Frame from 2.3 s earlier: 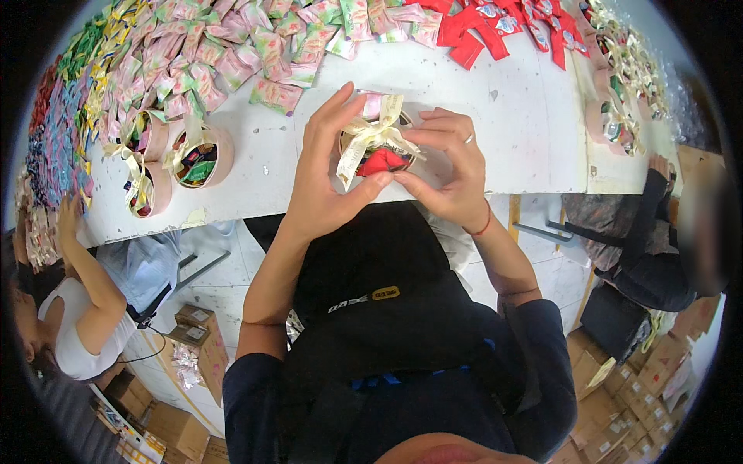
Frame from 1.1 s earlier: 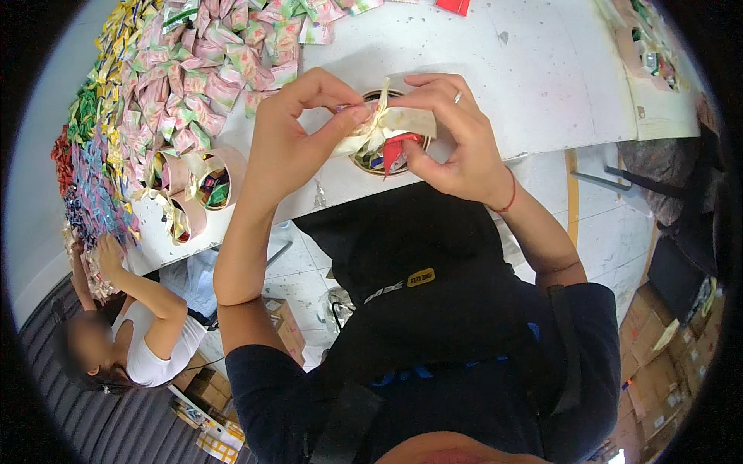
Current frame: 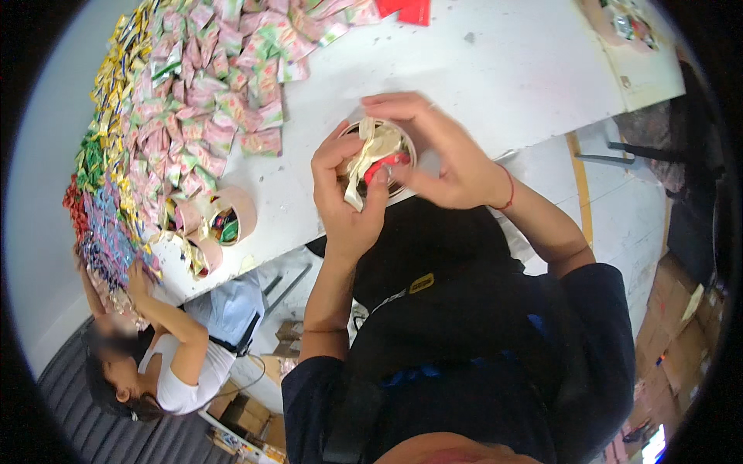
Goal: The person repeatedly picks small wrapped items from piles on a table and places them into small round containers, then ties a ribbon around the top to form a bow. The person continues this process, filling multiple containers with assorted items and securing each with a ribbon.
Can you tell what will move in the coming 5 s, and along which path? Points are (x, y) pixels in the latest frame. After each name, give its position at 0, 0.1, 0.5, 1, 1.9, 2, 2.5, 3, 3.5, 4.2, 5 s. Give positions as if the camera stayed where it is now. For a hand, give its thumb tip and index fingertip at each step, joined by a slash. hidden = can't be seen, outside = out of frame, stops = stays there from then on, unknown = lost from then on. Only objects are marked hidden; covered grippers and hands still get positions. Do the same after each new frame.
round pink box with cream ribbon: (378, 157) (386, 172) (512, 105) (556, 107) (583, 100) (636, 112) hidden hidden hidden hidden hidden
round pink box with cream ribbon: (229, 217) (229, 217) (229, 217) (229, 217) (229, 217) (229, 217) (229, 217) (229, 217) (270, 195) (346, 106) (346, 106)
pink and green candy packet: hidden hidden (484, 59) (531, 70) hidden hidden hidden hidden hidden hidden hidden
red candy packet: (384, 167) (395, 168) (521, 113) (548, 115) (586, 113) (608, 113) (643, 38) hidden hidden hidden hidden
left hand: (381, 170)/(350, 140) (374, 162)/(347, 135) (515, 121)/(472, 31) (510, 42)/(520, 66) (541, 51)/(545, 32) (460, 63)/(466, 40) (218, 258)/(186, 285) (254, 235)/(199, 260) (313, 190)/(265, 195) (144, 58)/(138, 50) outside
right hand: (397, 178)/(374, 120) (398, 194)/(364, 120) (496, 138)/(512, 63) (532, 134)/(543, 71) (556, 123)/(580, 66) (604, 120)/(631, 81) unknown

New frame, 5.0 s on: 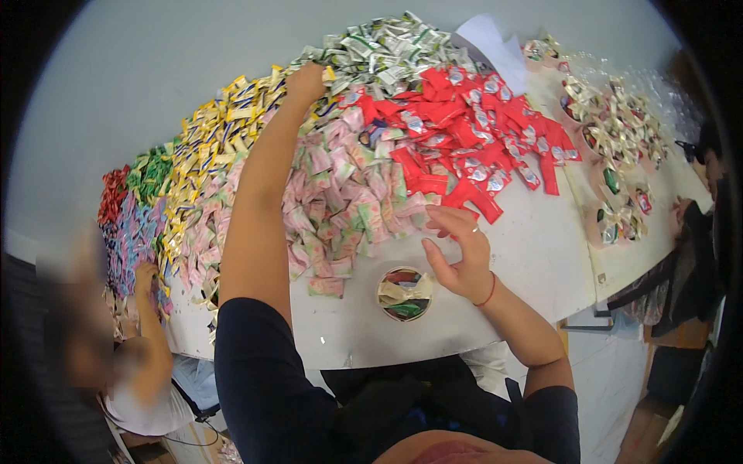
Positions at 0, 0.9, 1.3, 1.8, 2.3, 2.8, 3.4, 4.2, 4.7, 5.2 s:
yellow and blue candy packet: (329, 75) (480, 206) (437, 321) (441, 302) (423, 296) (428, 304) (427, 306) (427, 306) hidden hidden
white and green candy packet: hidden (514, 195) (487, 299) (472, 320) (443, 312) (455, 318) (461, 326) (479, 296) (489, 296) (493, 295)
red candy packet: hidden (405, 150) (393, 364) (361, 297) (373, 297) (385, 297) (361, 288) (417, 306) (427, 315) hidden
left hand: (326, 80)/(318, 68) (407, 154)/(400, 143) (415, 347)/(413, 333) (392, 307)/(386, 269) (400, 288)/(401, 261) (398, 289)/(397, 271) (377, 293)/(369, 265) (411, 313)/(408, 300) (405, 324)/(415, 317) (411, 330)/(422, 326)
right hand: (428, 240)/(435, 211) (502, 174)/(497, 177) (445, 286)/(459, 294) (441, 326)/(442, 310) (451, 305)/(429, 301) (458, 314)/(424, 307) (464, 327)/(429, 298) (461, 294)/(473, 289) (471, 294)/(483, 289) (472, 292)/(486, 287)

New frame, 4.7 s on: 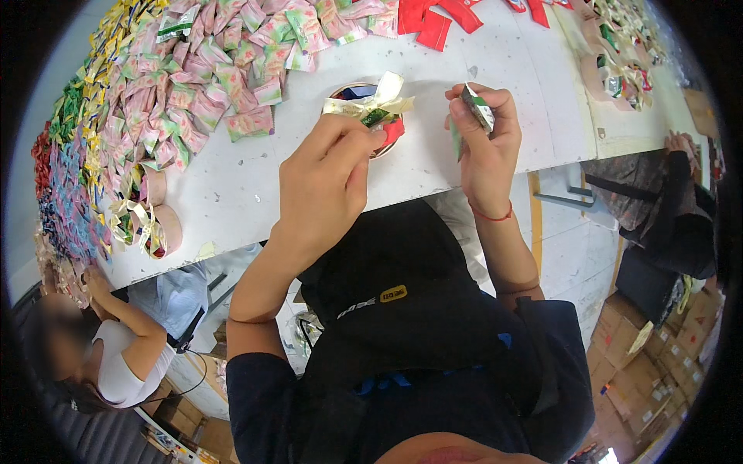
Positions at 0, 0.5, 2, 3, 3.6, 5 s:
round pink box with cream ribbon: (365, 118) (365, 118) (365, 118) (349, 132) (356, 135) (369, 128)
white and green candy packet: (478, 108) (485, 105) hidden hidden hidden (356, 103)
red candy packet: (391, 132) hidden hidden (353, 151) (354, 154) hidden
pink and green candy packet: (456, 137) (460, 134) (368, 143) hidden hidden hidden
left hand: (361, 149)/(374, 135) (371, 159)/(386, 152) (366, 163)/(359, 138) (330, 125)/(320, 121) (329, 128)/(341, 98) (347, 140)/(344, 117)
right hand: (452, 104)/(468, 100) (455, 99)/(472, 96) (423, 152)/(390, 131) (374, 134)/(371, 111) (378, 144)/(384, 130) (383, 157)/(395, 151)

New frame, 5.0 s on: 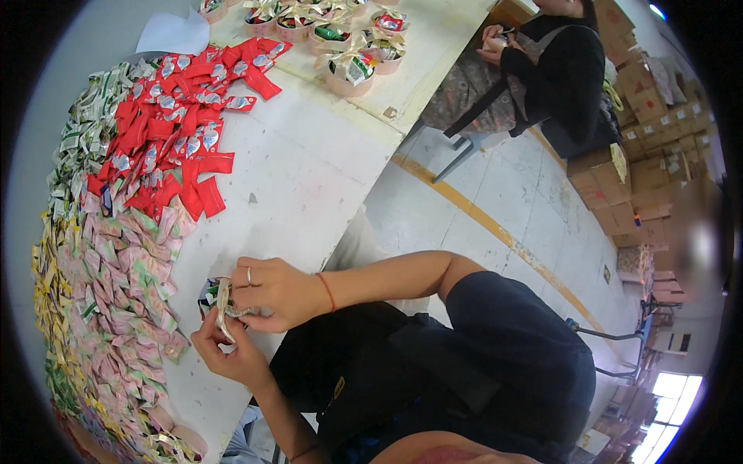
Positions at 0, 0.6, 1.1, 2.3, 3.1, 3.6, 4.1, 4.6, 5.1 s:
round pink box with cream ribbon: (226, 306) (231, 299) (230, 295) (228, 293) (229, 305) (311, 185) (436, 45) (411, 44) (411, 44)
round pink box with cream ribbon: (186, 445) (186, 445) (186, 445) (186, 445) (186, 445) (186, 445) (186, 445) (193, 445) (208, 369)
white and green candy packet: (211, 292) (223, 280) (225, 277) hidden hidden hidden hidden hidden hidden
red candy packet: hidden hidden hidden (238, 316) (222, 325) (293, 202) hidden hidden hidden
pink and green candy packet: hidden (242, 302) hidden (228, 304) (225, 314) (306, 195) hidden hidden hidden
pink and green candy packet: hidden hidden hidden hidden hidden hidden hidden (182, 328) (175, 305)
left hand: (227, 319)/(213, 308) (238, 311)/(219, 313) (240, 313)/(207, 297) (252, 295)/(189, 289) (225, 308)/(185, 301) (239, 323)/(202, 301) (194, 450)/(180, 461) (197, 429)/(188, 462) (236, 357)/(189, 379)
right hand: (248, 316)/(248, 309) (249, 304)/(226, 278) (250, 297)/(236, 277) (215, 292)/(202, 285) (227, 298)/(211, 285) (313, 218)/(322, 131) (432, 58)/(450, 41) (288, 161)/(276, 144) (184, 317)/(166, 319)

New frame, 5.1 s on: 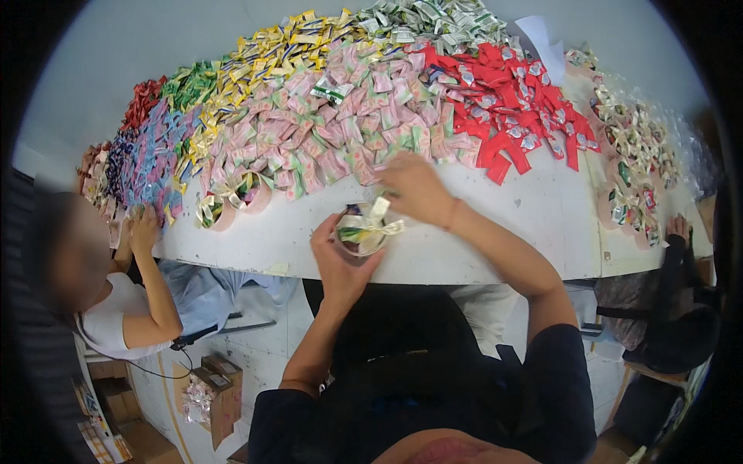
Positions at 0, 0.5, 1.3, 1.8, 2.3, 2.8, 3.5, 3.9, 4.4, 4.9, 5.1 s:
round pink box with cream ribbon: (361, 232) (398, 213) (398, 213) (398, 213) (398, 213) (398, 213) (415, 219) (421, 237) stops
yellow and blue candy packet: hidden hidden (427, 51) (440, 77) (441, 224) (451, 254) (454, 239) (420, 253) (431, 260) (428, 267) (427, 253)
white and green candy packet: hidden hidden (427, 11) (487, 48) (500, 211) (484, 258) hidden hidden hidden hidden hidden
red candy packet: hidden hidden (512, 123) (540, 122) (528, 184) (494, 260) (494, 246) (450, 259) (473, 262) (463, 284) (473, 261)
left hand: (383, 252)/(335, 217) (314, 64)/(310, 62) (436, 24)/(428, 19) (485, 55)/(469, 51) (455, 161)/(446, 115) (398, 228)/(385, 188) (403, 202)/(414, 200) (415, 208)/(417, 211) (420, 210)/(421, 215) (421, 214)/(419, 220) (409, 237)/(406, 226)
right hand: (390, 190)/(379, 174) (535, 117)/(529, 126) (508, 131)/(515, 128) (529, 116)/(529, 103) (511, 179)/(504, 162) (458, 274)/(458, 259) (477, 245)/(466, 231) (455, 248)/(439, 243) (470, 262)/(436, 253) (462, 272)/(438, 262) (472, 250)/(455, 241)

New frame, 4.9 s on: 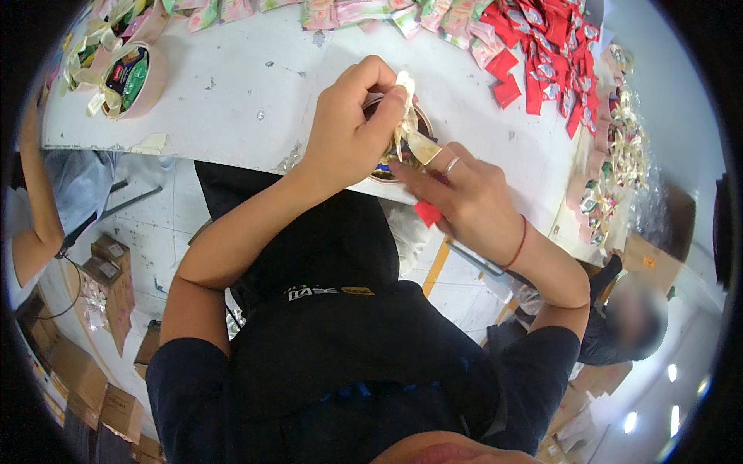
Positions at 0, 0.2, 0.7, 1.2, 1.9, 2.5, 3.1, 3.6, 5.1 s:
round pink box with cream ribbon: (395, 137) (398, 134) (409, 116) (417, 131) (425, 153) (424, 152) (427, 155) (420, 158) (430, 153)
yellow and blue candy packet: (383, 171) (393, 154) (430, 97) (423, 100) hidden hidden hidden hidden hidden
white and green candy packet: hidden hidden (495, 159) (432, 144) (426, 175) (425, 174) (435, 170) (443, 167) hidden
red candy packet: (427, 212) (445, 184) (529, 157) (452, 191) (475, 184) (474, 155) (432, 193) (413, 159) hidden
left hand: (399, 93)/(392, 100) (374, 121)/(373, 103) (390, 121)/(426, 79) (399, 124)/(400, 103) (410, 159)/(415, 136) (428, 166)/(431, 127) (433, 165)/(436, 129) (413, 164)/(436, 129) (435, 164)/(434, 143)
right hand: (428, 193)/(402, 170) (448, 167)/(432, 148) (510, 161)/(513, 138) (421, 146)/(459, 147) (444, 176)/(457, 163) (444, 158)/(465, 160) (408, 207)/(432, 177) (428, 189)/(422, 176) (456, 169)/(450, 148)

